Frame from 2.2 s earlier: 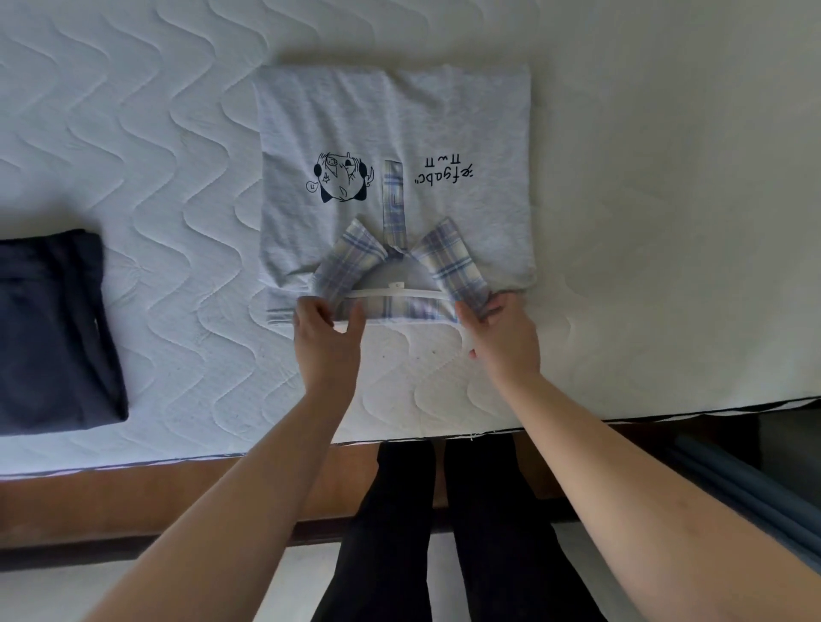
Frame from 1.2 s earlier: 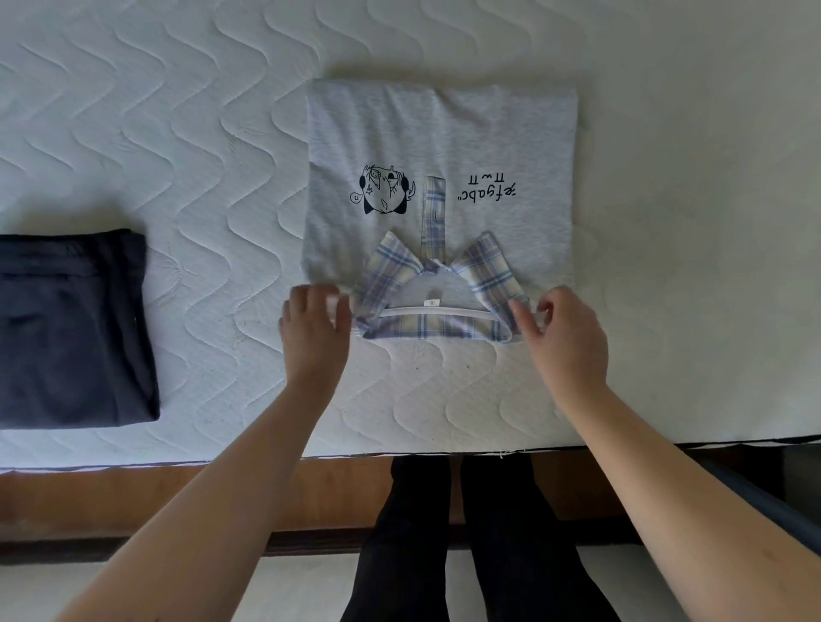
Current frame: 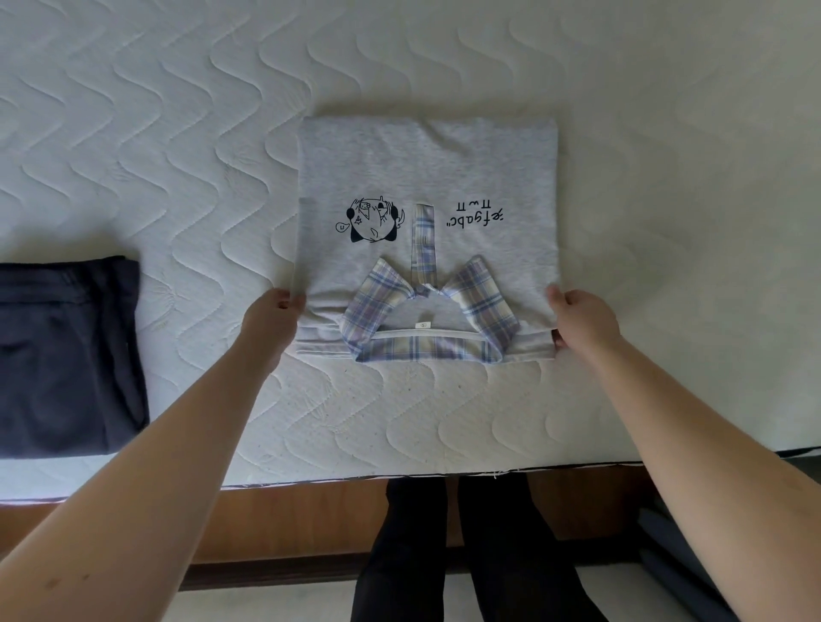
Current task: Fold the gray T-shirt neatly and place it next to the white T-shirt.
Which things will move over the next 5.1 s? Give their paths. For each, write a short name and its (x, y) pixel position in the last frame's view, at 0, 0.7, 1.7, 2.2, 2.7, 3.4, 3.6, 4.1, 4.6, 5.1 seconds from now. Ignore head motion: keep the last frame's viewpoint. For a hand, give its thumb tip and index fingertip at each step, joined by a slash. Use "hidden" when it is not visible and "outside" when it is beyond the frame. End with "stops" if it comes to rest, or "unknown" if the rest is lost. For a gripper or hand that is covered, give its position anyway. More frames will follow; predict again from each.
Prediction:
gray T-shirt with plaid collar: (427, 236) (425, 236) (471, 340) hidden hidden hidden hidden outside outside outside
left hand: (301, 292)/(297, 296) (299, 290)/(305, 299) (128, 343)/(182, 330) unknown
right hand: (554, 282)/(553, 314) (545, 287)/(547, 309) (816, 193)/(775, 239) unknown

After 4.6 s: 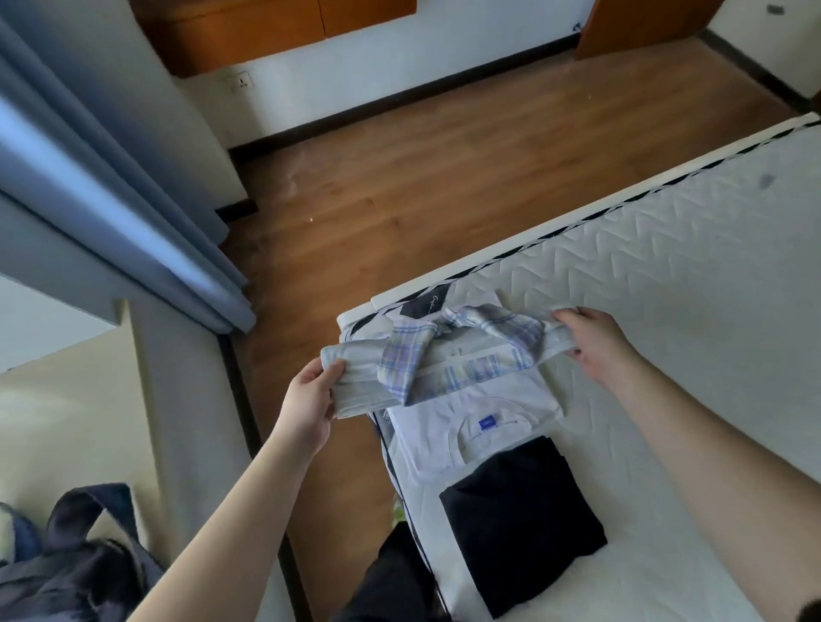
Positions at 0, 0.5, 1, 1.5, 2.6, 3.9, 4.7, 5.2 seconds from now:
gray T-shirt with plaid collar: (449, 353) (450, 345) (456, 363) (458, 376) (463, 372) stops
left hand: (344, 363)/(348, 358) (382, 381)/(385, 381) (401, 416)/(404, 411) (415, 451)/(414, 456) (410, 378)/(403, 355) (413, 354)/(407, 330) (447, 540)/(439, 469) outside/(334, 564)
right hand: (551, 315)/(549, 320) (538, 328)/(537, 335) (552, 364)/(550, 370) (552, 394)/(553, 396) (493, 356)/(503, 337) (473, 321)/(493, 302) (562, 560)/(580, 511) outside/(535, 585)

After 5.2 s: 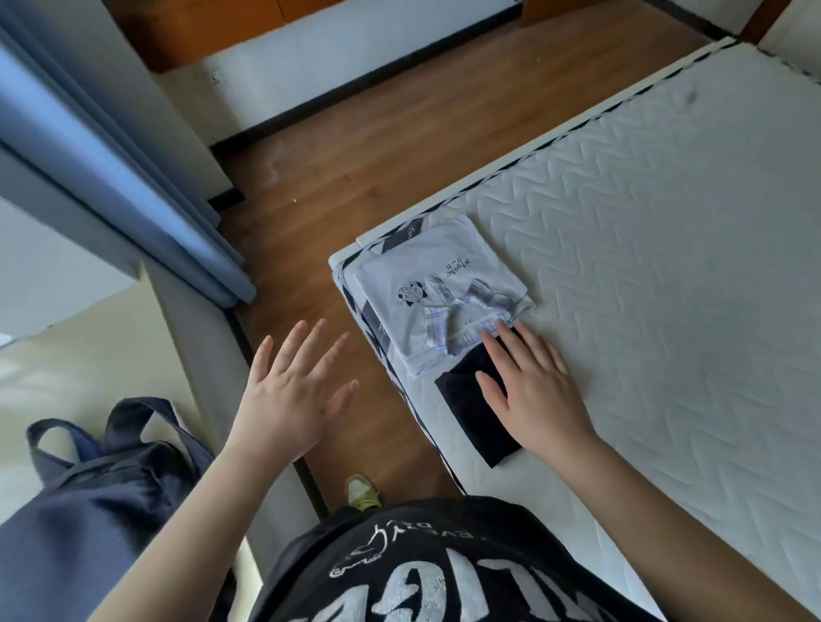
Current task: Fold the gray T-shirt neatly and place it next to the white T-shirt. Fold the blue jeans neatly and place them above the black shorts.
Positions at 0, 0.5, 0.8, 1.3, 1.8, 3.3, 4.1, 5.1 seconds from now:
left hand: (353, 384)/(341, 340) (167, 349)/(164, 313) (131, 319)/(129, 290) (125, 178)/(122, 167) (126, 91)/(119, 77) outside outside outside
right hand: (482, 372)/(489, 338) (263, 310)/(280, 281) (204, 278)/(233, 249) (206, 159)/(224, 148) (179, 89)/(196, 78) outside outside outside

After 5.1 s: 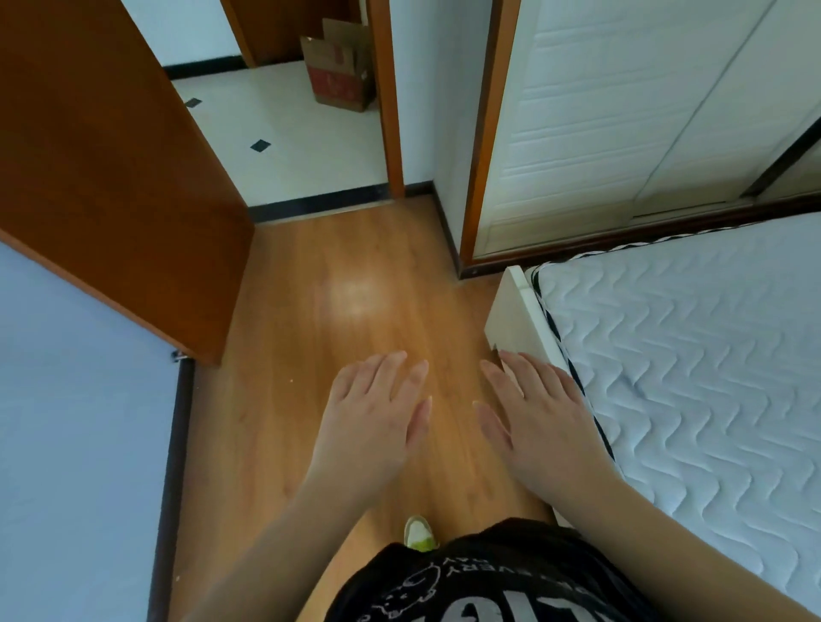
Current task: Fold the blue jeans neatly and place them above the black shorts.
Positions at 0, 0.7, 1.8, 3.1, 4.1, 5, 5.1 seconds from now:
left hand: (420, 400)/(412, 366) (482, 157)/(469, 157) (570, 52)/(583, 59) outside outside outside outside
right hand: (483, 400)/(491, 370) (511, 174)/(520, 178) (579, 83)/(599, 96) outside outside outside outside

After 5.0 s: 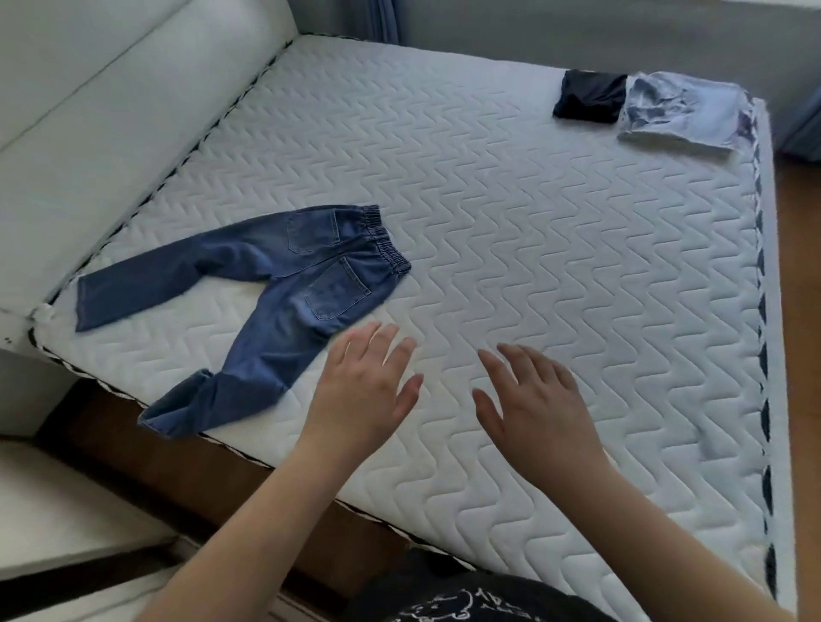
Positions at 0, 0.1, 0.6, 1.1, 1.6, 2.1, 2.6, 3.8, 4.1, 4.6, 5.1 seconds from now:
blue jeans: (276, 282) (276, 282) (276, 282) (276, 282) (276, 282) (276, 282) (276, 282) (283, 294) (283, 295) (280, 300) (283, 289)
left hand: (414, 374)/(401, 344) (410, 370)/(397, 341) (339, 349)/(325, 319) (277, 304)/(277, 275) (259, 232)/(268, 205) (323, 242)/(334, 224) (367, 256)/(373, 234) (369, 337)/(380, 329) (360, 316)/(365, 302) (318, 298)/(319, 283) (291, 288)/(289, 277)
right hand: (481, 391)/(489, 358) (469, 377)/(477, 343) (409, 337)/(410, 299) (338, 301)/(352, 264) (291, 245)/(313, 221) (350, 255)/(365, 240) (386, 264)/(400, 250) (389, 343)/(378, 337) (375, 318)/(363, 311) (377, 297)/(378, 285) (369, 270)/(365, 257)

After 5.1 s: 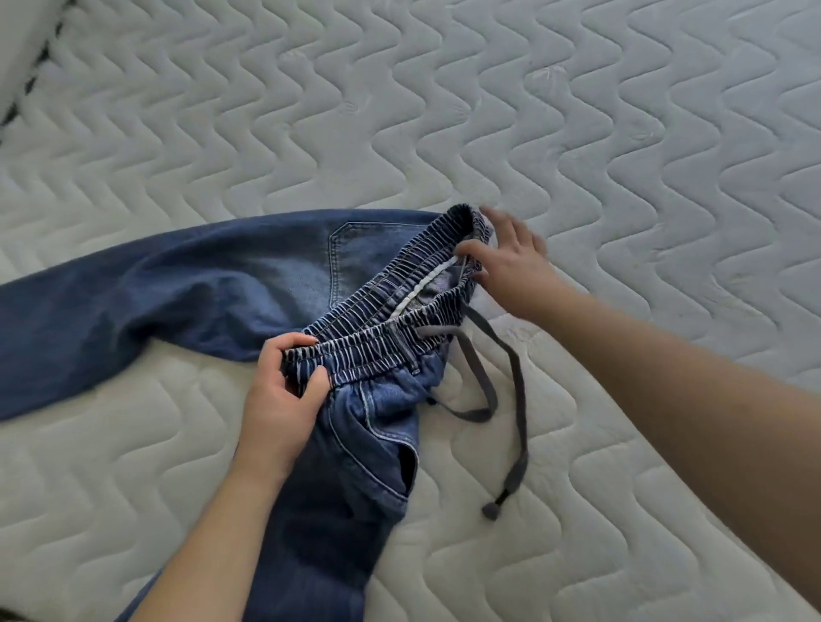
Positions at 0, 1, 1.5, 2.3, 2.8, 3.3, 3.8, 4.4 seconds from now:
blue jeans: (289, 327) (368, 460) (391, 619) hidden hidden hidden hidden hidden
left hand: (326, 369)/(315, 341) (312, 475)/(285, 480) unknown
right hand: (475, 274)/(460, 244) (616, 439)/(642, 437) unknown

